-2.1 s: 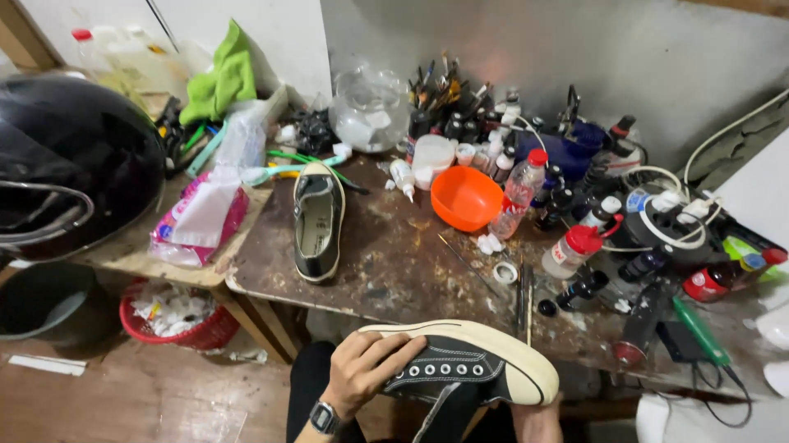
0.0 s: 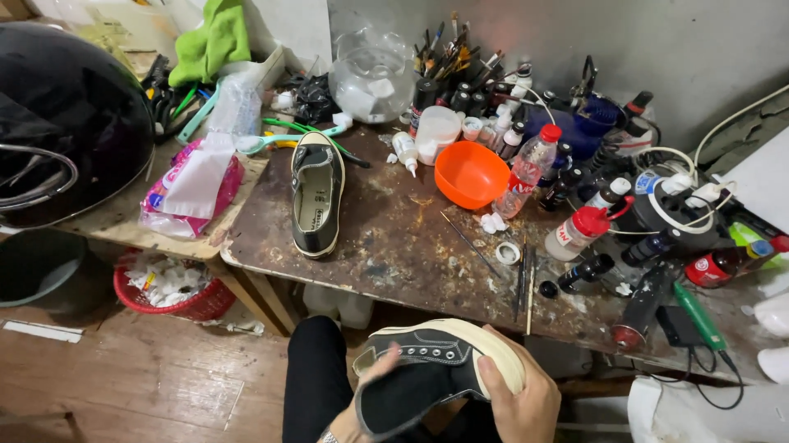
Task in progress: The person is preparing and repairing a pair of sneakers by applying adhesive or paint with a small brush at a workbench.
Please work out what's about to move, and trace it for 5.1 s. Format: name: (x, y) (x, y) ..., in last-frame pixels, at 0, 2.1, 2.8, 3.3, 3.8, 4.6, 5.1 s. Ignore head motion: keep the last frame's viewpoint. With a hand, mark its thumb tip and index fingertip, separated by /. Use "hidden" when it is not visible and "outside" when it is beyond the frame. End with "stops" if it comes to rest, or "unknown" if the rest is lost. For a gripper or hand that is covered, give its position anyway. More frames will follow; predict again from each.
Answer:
black canvas sneaker with cream sole: (438, 369) (437, 354) (395, 363) (400, 368) (402, 375) (420, 376) (425, 374)
paintbrush with pale wooden handle: (530, 293) (530, 293) (530, 293) (533, 280) (554, 285) (632, 292) (601, 271)
left hand: (412, 382)/(434, 387) (426, 380)/(433, 356) (395, 378)/(385, 356) (402, 379)/(399, 347) (405, 380)/(387, 342) (417, 395)/(399, 345) (425, 397)/(408, 344)
right hand: (487, 354)/(489, 331) (481, 417)/(467, 386) (527, 331)/(527, 323) (535, 305)/(534, 297) (517, 311)/(535, 299) (602, 286)/(597, 286) (577, 272)/(579, 277)

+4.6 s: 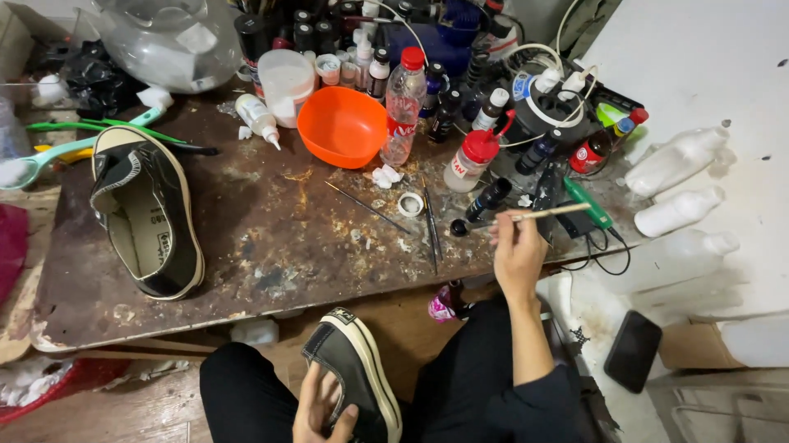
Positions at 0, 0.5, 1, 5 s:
paintbrush with pale wooden handle: (530, 215) (498, 201) (496, 202) (455, 391)
right hand: (503, 217)/(499, 218) (476, 210)/(479, 213) (475, 211)/(477, 214) (419, 387)/(406, 373)

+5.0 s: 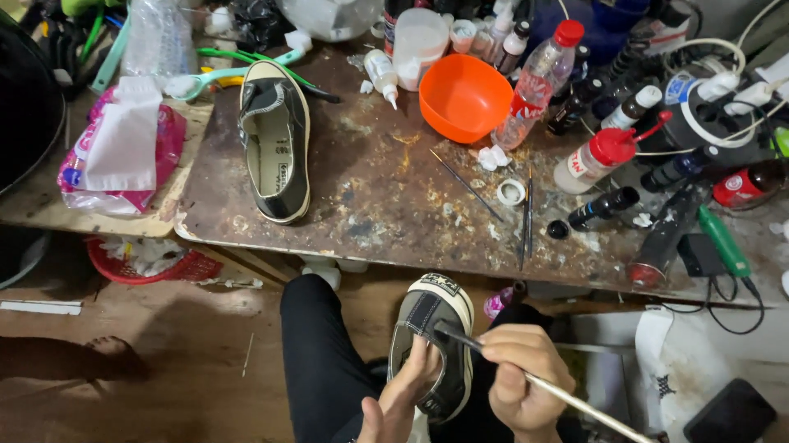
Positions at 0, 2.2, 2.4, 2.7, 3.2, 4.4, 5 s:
paintbrush with pale wooden handle: (545, 385) (541, 386) (544, 388) (546, 384) (544, 388) (566, 386) (569, 383)

